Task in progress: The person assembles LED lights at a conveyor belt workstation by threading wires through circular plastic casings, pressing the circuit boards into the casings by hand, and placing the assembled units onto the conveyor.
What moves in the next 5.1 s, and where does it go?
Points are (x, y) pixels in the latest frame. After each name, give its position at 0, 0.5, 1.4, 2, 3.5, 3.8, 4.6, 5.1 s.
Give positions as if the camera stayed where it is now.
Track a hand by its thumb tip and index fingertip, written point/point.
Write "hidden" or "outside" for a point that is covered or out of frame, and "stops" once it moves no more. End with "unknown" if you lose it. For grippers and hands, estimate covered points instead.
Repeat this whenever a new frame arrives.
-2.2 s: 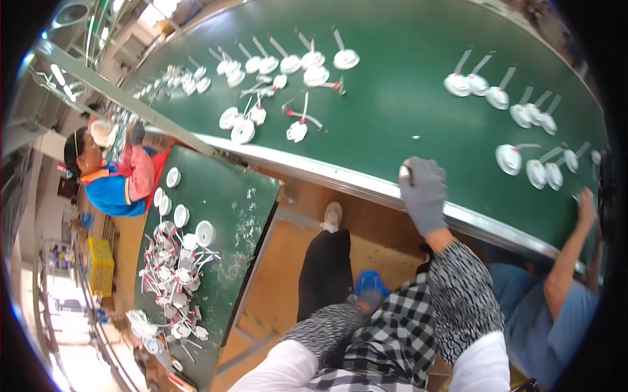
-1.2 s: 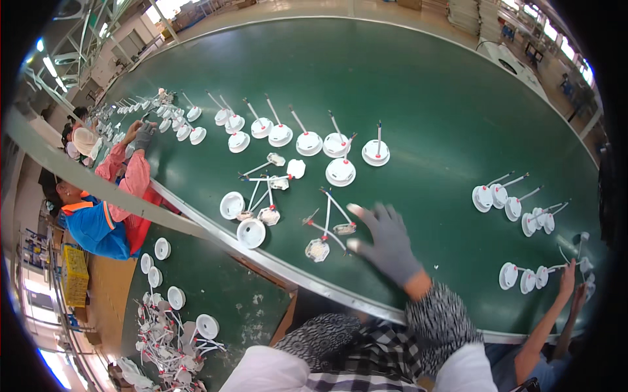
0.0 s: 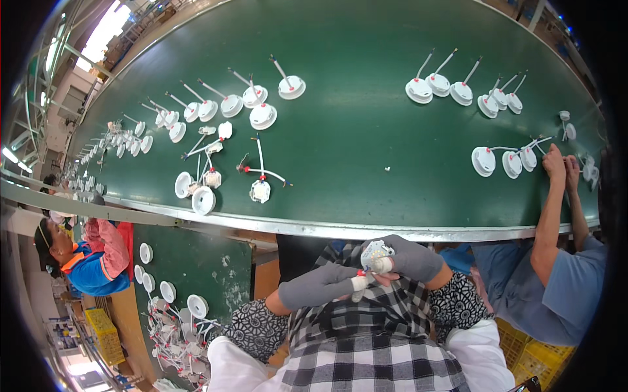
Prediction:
LED circuit board with white wire: (376, 256) (380, 211) (395, 187) (376, 228) (343, 247) (327, 247) (325, 268) (327, 271)
round white plastic casing: (203, 200) (203, 200) (214, 203) (349, 236) (326, 248) (325, 248) (321, 265) (321, 270)
left hand: (361, 279)/(359, 291) (319, 260)/(314, 247) (205, 206)/(199, 208) (338, 242)/(334, 227) (328, 260)/(307, 234) (332, 268)/(311, 231) (302, 273)/(306, 259) (301, 278)/(309, 269)
right hand: (371, 264)/(361, 265) (384, 206)/(386, 219) (398, 185)/(396, 193) (351, 233)/(357, 226) (343, 265)/(337, 250) (327, 270)/(341, 225) (324, 287)/(335, 235) (320, 298)/(331, 240)

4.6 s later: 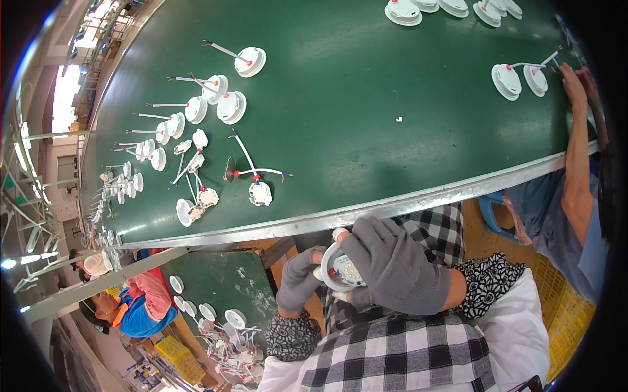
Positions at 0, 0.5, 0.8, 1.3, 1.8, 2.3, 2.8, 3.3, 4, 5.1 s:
LED circuit board with white wire: (346, 270) (350, 272) (354, 276) hidden hidden hidden (354, 302) (359, 310) (350, 304) (348, 299)
round white plastic casing: (342, 267) (344, 270) (348, 274) (382, 278) (390, 299) (387, 286) (352, 301) (357, 310) (350, 305) (350, 299)
left hand: (326, 273)/(326, 257) (327, 279)/(333, 265) (327, 288)/(332, 272) (362, 297)/(368, 280) (372, 315)/(373, 310) (373, 312)/(367, 295) (364, 331)/(356, 274) (362, 343)/(366, 285) (355, 317)/(356, 279) (357, 334)/(353, 275)
right hand: (351, 293)/(347, 234) (350, 303)/(346, 237) (355, 307)/(345, 241) (382, 304)/(369, 264) (390, 315)/(381, 290) (379, 306)/(379, 278) (381, 308)/(366, 294) (382, 327)/(376, 321) (367, 309)/(360, 304) (350, 296)/(349, 289)

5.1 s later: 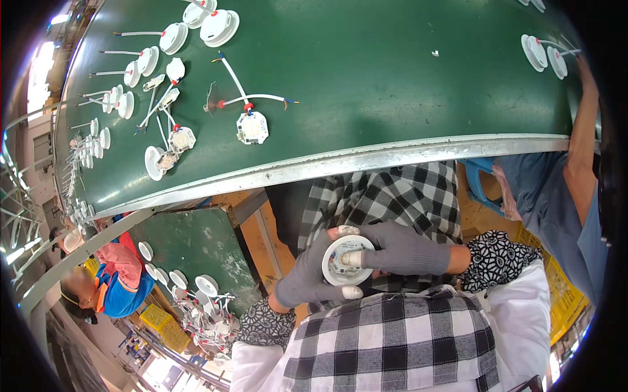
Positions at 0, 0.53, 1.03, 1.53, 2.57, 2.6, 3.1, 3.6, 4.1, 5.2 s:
LED circuit board with white wire: (211, 97) (211, 97) (211, 97) (211, 97) (211, 97) (211, 97) (333, 161) (357, 189) (370, 195) (436, 141)
round white plastic casing: (347, 261) (345, 264) (353, 267) (347, 263) (452, 27) (448, 27) (454, 32) stops
left hand: (358, 303)/(350, 233) (361, 306)/(349, 237) (370, 295)/(353, 237) (366, 293)/(343, 237) (224, 111)/(195, 94) (224, 110)/(203, 94) (307, 203)/(316, 191) (325, 216)/(333, 208) (335, 238)/(340, 238) (258, 283)/(255, 273)
right hand: (350, 258)/(344, 248) (345, 257)/(339, 250) (350, 260)/(341, 246) (349, 263)/(346, 249) (477, 41)/(464, 18) (480, 45)/(469, 19) (334, 148)/(318, 168) (357, 176)/(348, 198) (355, 199)/(362, 219) (436, 150)/(433, 139)

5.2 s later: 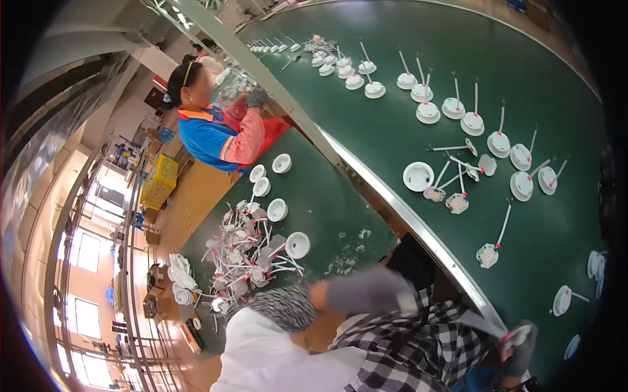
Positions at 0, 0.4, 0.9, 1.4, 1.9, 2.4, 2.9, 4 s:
LED circuit board with white wire: (519, 335) (519, 316) (478, 306) (489, 322) (483, 344) (445, 320) (414, 312) (404, 319)
round white plastic casing: (297, 245) (304, 243) (444, 318) (444, 319) (438, 289) (439, 298) (430, 305) (421, 315)
left hand: (395, 305)/(401, 299) (304, 238)/(311, 230) (450, 306)/(456, 296) (435, 342)/(453, 293) (438, 310)/(444, 267) (434, 307)/(444, 280) (420, 324)/(432, 284) (400, 305)/(415, 301)
right hand: (511, 340)/(513, 336) (523, 314)/(524, 302) (469, 307)/(467, 298) (486, 327)/(486, 316) (482, 344)/(470, 345) (454, 327)/(453, 318) (436, 321)/(443, 305) (409, 334)/(450, 305)

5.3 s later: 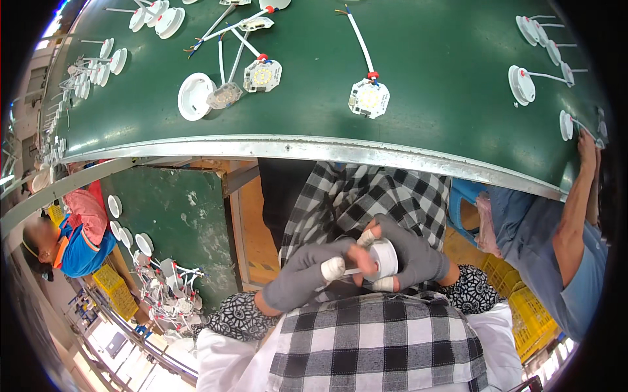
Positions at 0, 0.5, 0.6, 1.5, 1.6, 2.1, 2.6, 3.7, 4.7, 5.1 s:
LED circuit board with white wire: hidden hidden hidden (352, 263) (352, 265) (351, 250) (335, 247) (329, 242) (322, 245) (329, 244)
round white plastic casing: (383, 260) (377, 268) (375, 259) (348, 260) (349, 262) (347, 249) (329, 247) (324, 243) (321, 245) (327, 243)
left hand: (340, 256)/(350, 283) (338, 250)/(327, 283) (334, 248)/(329, 275) (362, 304)/(355, 226) (362, 305)/(355, 227) (363, 281)/(356, 217) (337, 250)/(344, 220) (348, 279)/(329, 211) (347, 276)/(320, 215) (348, 282)/(331, 217)
right hand: (377, 287)/(363, 245) (376, 289)/(364, 254) (370, 282)/(364, 244) (386, 284)/(370, 278) (384, 287)/(367, 282) (377, 265)/(367, 262) (367, 263)/(358, 226) (337, 247)/(324, 229) (328, 241)/(317, 229) (329, 247)/(315, 224)

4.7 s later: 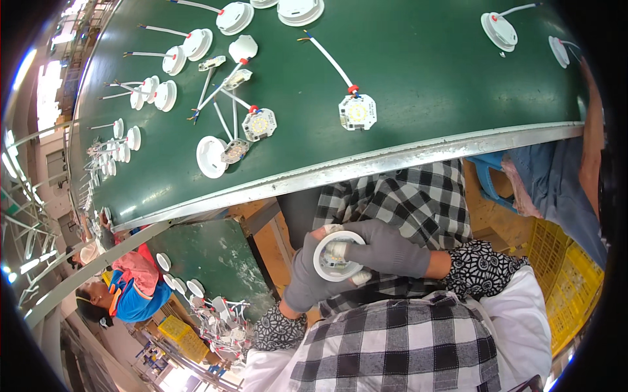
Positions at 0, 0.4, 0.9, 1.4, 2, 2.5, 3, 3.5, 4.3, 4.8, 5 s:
LED circuit board with white wire: (357, 112) (357, 112) (357, 112) (404, 136) (395, 205) (425, 156) (435, 145) (435, 100) (335, 162) (376, 176) (369, 216)
round white plastic casing: (339, 256) (342, 253) (452, 21) (455, 41) stops
round white plastic casing: (195, 288) (195, 288) (195, 288) (195, 288) (195, 288) (195, 288) (195, 288) (207, 281) (247, 255) (323, 231) (310, 235)
left hand: (367, 280)/(329, 230) (368, 285)/(337, 230) (356, 132)/(332, 100) (386, 166)/(381, 144) (358, 248)/(355, 236) (320, 249)/(306, 236) (320, 256)/(313, 241) (175, 274)/(171, 266) (227, 249)/(227, 235) (326, 287)/(309, 206) (320, 279)/(303, 200)
right hand: (337, 251)/(329, 243) (335, 257)/(323, 239) (472, 36)/(455, 8) (405, 153)/(395, 138) (377, 218)/(370, 221) (404, 165)/(401, 175) (422, 162)/(416, 156) (427, 114)/(412, 95) (293, 204)/(286, 192) (324, 222)/(325, 202) (314, 242)/(313, 230)

